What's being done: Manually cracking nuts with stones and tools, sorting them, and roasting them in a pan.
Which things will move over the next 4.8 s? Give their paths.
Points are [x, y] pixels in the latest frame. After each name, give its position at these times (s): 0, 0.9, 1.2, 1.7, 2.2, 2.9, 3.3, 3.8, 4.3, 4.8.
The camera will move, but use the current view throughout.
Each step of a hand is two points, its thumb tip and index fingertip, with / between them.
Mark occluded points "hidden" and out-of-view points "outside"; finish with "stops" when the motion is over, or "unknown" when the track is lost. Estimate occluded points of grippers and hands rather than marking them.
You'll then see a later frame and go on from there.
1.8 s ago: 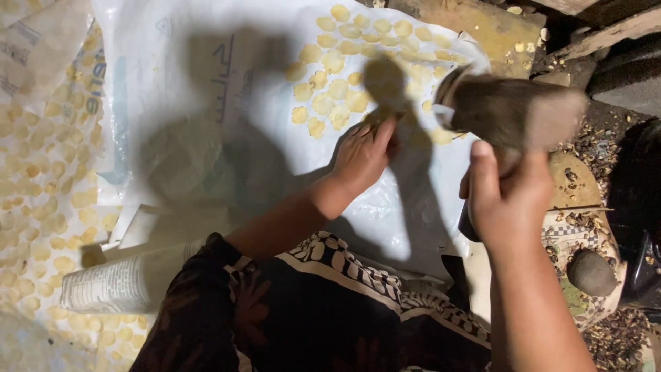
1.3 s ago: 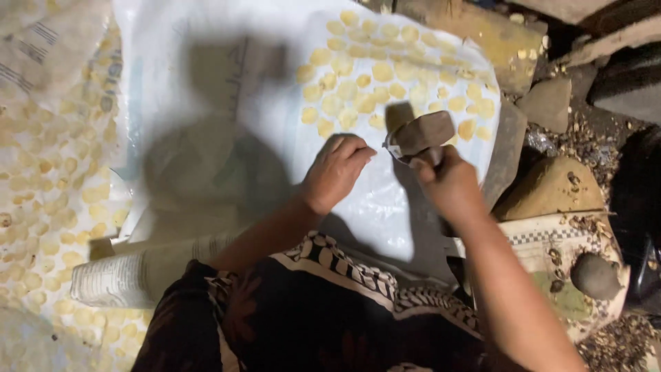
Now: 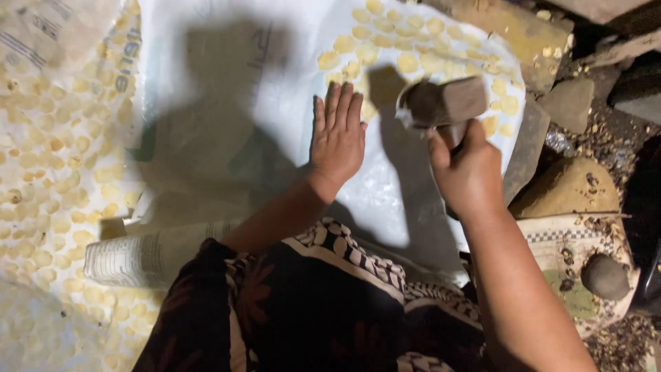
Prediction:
metal hammer with brown handle: [448, 114] [428, 121] [413, 114] [438, 193] outside stops
white plastic sheet with flattened yellow chips: [315, 114] [315, 114] [315, 109] [317, 116] [314, 116] [329, 103] [374, 80] stops
left hand: [365, 128]/[357, 97] [364, 125]/[353, 90] [365, 126]/[351, 92] [374, 109]/[346, 70] [308, 174]/[312, 168] [206, 251]/[223, 233] [264, 207]/[321, 223] [385, 256]/[377, 259] [469, 191]/[448, 179] [434, 140]/[425, 133]
right hand: [429, 139]/[453, 132] [417, 143]/[440, 143] [406, 139]/[428, 135] [421, 201]/[441, 195] [526, 331]/[535, 306] outside [538, 348]/[540, 327] outside outside outside

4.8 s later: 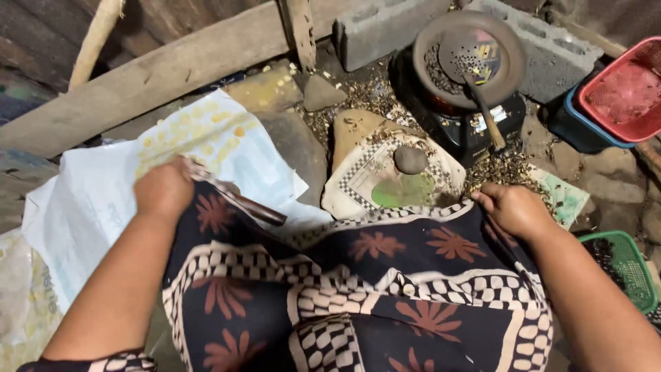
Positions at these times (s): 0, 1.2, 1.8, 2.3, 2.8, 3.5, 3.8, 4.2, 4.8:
perforated metal ladle with wooden handle: [471, 81] [471, 81] [506, 14] [471, 41] [487, 43] [505, 27] [466, 43] [479, 22] [496, 21]
left hand: [184, 166]/[184, 168] [346, 160]/[342, 163] [403, 179]/[397, 175] [403, 178]/[396, 173] [389, 160]/[384, 159] stops
right hand: [475, 197]/[481, 196] [517, 87]/[508, 95] [520, 97]/[528, 75] [497, 101]/[495, 94] [513, 101]/[511, 92] [524, 103]/[527, 87] [493, 100]/[489, 93] [499, 106]/[504, 86] [514, 97]/[519, 77]

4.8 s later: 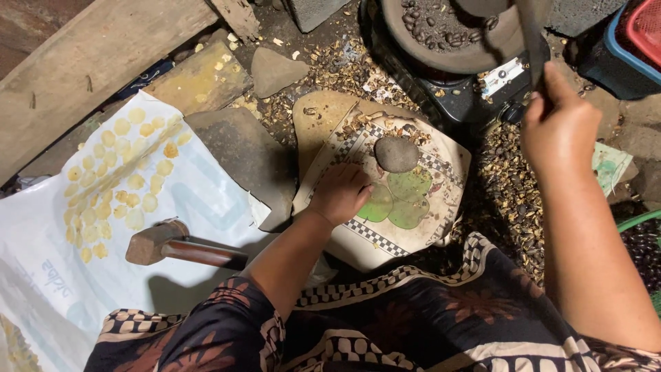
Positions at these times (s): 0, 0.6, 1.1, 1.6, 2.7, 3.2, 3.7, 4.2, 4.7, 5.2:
perforated metal ladle with wooden handle: [522, 12] [495, 18] [503, 19] [469, 40] [494, 41] [467, 45] [474, 35] [453, 44] [452, 52] [452, 88]
left hand: [372, 190]/[363, 186] [371, 189]/[362, 186] [371, 189]/[362, 186] [369, 188]/[360, 185] [369, 188]/[360, 185] [368, 188]/[360, 186] [368, 187]/[359, 185] [368, 186]/[359, 184] [351, 165]/[344, 161] [376, 186]/[338, 138]
right hand: [543, 99]/[552, 69] [527, 113]/[534, 84] [525, 109]/[532, 79] [518, 99]/[507, 87] [553, 110]/[547, 97] [534, 119]/[524, 99] [528, 118]/[520, 99] [522, 119]/[517, 106] [521, 125]/[525, 112] [539, 174]/[544, 160]

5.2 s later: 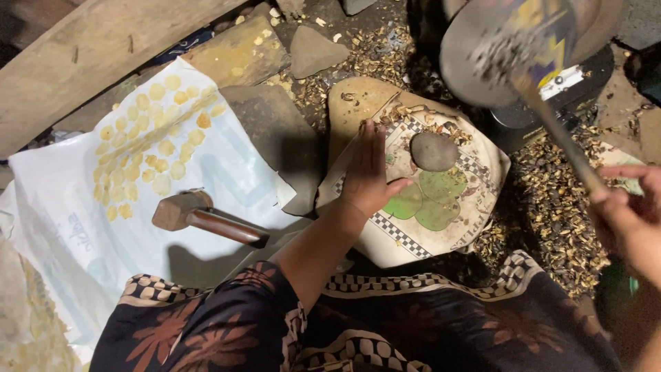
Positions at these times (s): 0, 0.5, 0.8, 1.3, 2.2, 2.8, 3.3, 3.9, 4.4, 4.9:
perforated metal ladle with wooden handle: [525, 88] [560, 14] [529, 49] stops
round grey stone: [434, 151] [434, 151] [434, 151] [448, 163] [422, 166] [440, 137] [409, 158] [407, 151] [383, 156] [381, 165]
left hand: [411, 182]/[380, 127] [402, 185]/[400, 164] [407, 186]/[406, 169] [389, 186]/[389, 164] [394, 177]/[390, 161] [375, 171]/[379, 159] [392, 171]/[387, 159] [372, 172]/[372, 159] [370, 170]/[368, 157] [369, 165]/[366, 159]
right hand: [595, 193]/[603, 179] [618, 133]/[630, 123] [525, 123]/[534, 116] [441, 173]/[455, 146] [416, 178]/[428, 153] [433, 147]/[448, 124] [407, 178]/[417, 150] [404, 160]/[421, 142] [386, 170]/[393, 145] [385, 175]/[398, 152]

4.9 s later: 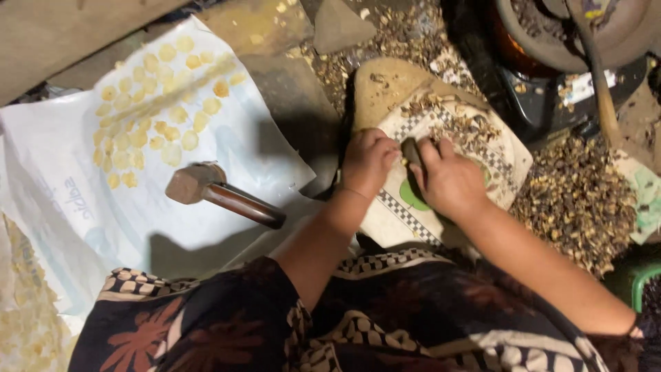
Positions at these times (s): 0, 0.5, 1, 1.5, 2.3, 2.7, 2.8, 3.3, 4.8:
round grey stone: [413, 152] [413, 133] [445, 123] [453, 132] stops
pale shelled nut kernel: hidden hidden hidden hidden [437, 162] [438, 162] [439, 162] [441, 162] [441, 187]
left hand: [396, 153]/[394, 146] [394, 160]/[390, 139] [396, 159]/[396, 144] [401, 141]/[404, 139] [403, 132]/[412, 124] [407, 135]/[415, 132] [410, 141]/[415, 137] [406, 151]/[413, 145] [420, 146]/[420, 141]
right hand: [414, 164]/[428, 142] [410, 151]/[424, 125] [438, 154]/[442, 122] [447, 145]/[444, 144] [449, 154]/[434, 156] [430, 176]/[426, 170] [425, 177]/[423, 170] [455, 156]/[440, 159] [449, 186]/[446, 183]

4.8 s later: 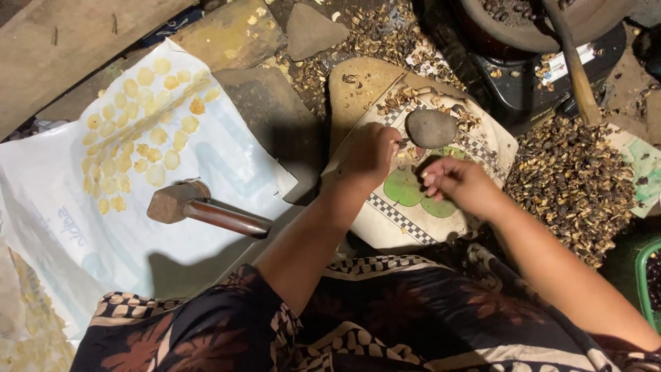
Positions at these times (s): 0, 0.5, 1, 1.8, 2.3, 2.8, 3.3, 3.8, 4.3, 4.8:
metal hammer with brown handle: [200, 211] [200, 211] [200, 211] [200, 211] [200, 211] [185, 208] [160, 184] [165, 183] [150, 184] [61, 179]
pale shelled nut kernel: [429, 180] [441, 175] [515, 13] [515, 13] [515, 13] hidden hidden hidden hidden hidden
handful of shelled nut kernels: hidden hidden [400, 146] [411, 146] [109, 108] hidden hidden hidden hidden hidden
left hand: [395, 144]/[395, 138] [401, 136]/[390, 137] [402, 148]/[403, 146] [402, 132]/[420, 121] [132, 25]/[177, 56] [159, 193]/[163, 186] [178, 198]/[157, 182] [161, 207]/[159, 199] [148, 233]/[141, 223] [156, 210]/[122, 199]
right hand: [430, 180]/[427, 177] [448, 169]/[437, 170] [530, 49]/[531, 33] [466, 147]/[457, 140] [375, 156]/[368, 138] [216, 215]/[225, 196] [191, 190]/[200, 168] [190, 185]/[201, 166] [184, 190]/[197, 170] [106, 193]/[124, 181]

